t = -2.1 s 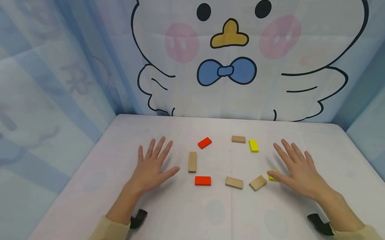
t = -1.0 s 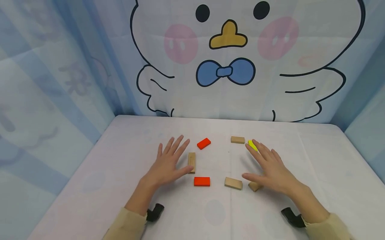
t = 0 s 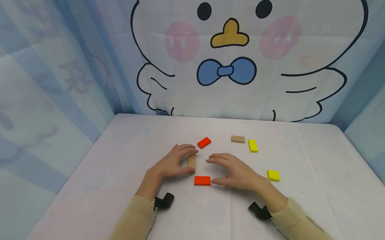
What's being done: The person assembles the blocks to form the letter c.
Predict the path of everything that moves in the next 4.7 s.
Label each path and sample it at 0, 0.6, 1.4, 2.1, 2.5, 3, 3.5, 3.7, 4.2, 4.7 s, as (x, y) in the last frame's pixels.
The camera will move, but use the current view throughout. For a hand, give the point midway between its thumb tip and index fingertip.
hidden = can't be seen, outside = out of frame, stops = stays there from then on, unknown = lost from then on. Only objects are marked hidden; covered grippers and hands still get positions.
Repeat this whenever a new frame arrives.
long wooden block: (192, 161) (192, 163) (197, 159) (201, 153) (202, 151) (203, 149) stops
red block: (202, 181) (202, 181) (207, 173) (211, 166) stops
red block: (204, 143) (204, 143) (204, 143) (208, 138) (209, 137) stops
left hand: (198, 161) (196, 162) (200, 158) (205, 153) (206, 150) stops
right hand: (211, 171) (203, 181) (208, 174) (212, 168) (212, 166) (214, 164) (214, 163) (214, 163) (213, 165) (212, 166)

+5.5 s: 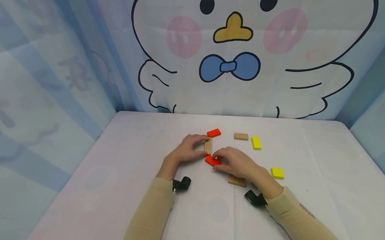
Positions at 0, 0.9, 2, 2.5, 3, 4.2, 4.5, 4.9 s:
wooden block: (237, 181) (237, 181) (235, 176) (231, 172) (229, 170) stops
right hand: (214, 164) (227, 164) (235, 177) (231, 173) (229, 171) (228, 171) (229, 169) (237, 167)

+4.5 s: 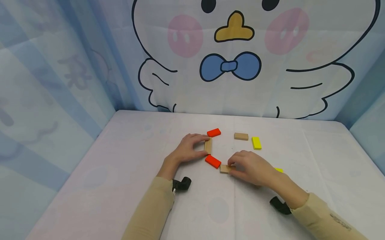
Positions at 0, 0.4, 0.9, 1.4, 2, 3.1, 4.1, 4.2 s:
wooden block: (259, 183) (259, 183) (259, 183) (259, 183) (260, 181) (249, 172) (244, 170) (245, 170)
right hand: (230, 169) (237, 167) (245, 170) (255, 175) (259, 180) (248, 174) (243, 172) (243, 172)

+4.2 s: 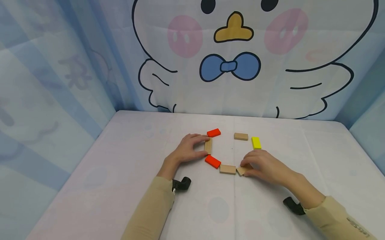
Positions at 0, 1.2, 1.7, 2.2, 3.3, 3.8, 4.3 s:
square yellow block: (275, 174) (275, 174) (275, 174) (277, 173) (261, 165) (256, 162) (254, 161)
right hand: (243, 172) (255, 163) (269, 167) (275, 173) (259, 166) (255, 164) (253, 164)

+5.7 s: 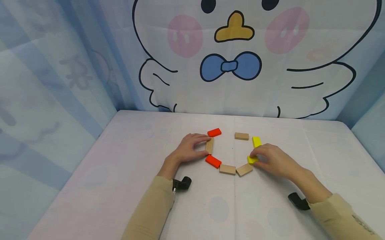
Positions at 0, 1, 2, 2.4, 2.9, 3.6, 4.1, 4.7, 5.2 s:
right hand: (252, 162) (252, 162) (255, 154) (250, 143) (232, 129) (217, 131) stops

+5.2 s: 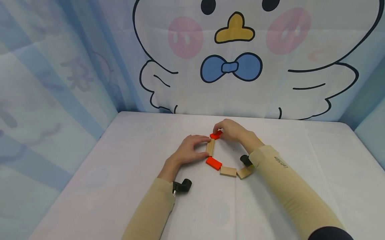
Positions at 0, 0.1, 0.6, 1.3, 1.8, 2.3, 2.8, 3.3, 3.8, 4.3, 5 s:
wooden block: (242, 138) (242, 138) (242, 138) (242, 138) (242, 137) (241, 138) (237, 137) (234, 135) (231, 133) stops
right hand: (218, 135) (218, 135) (224, 130) (238, 132) (243, 138) (243, 139) (238, 137) (234, 136) (231, 134) stops

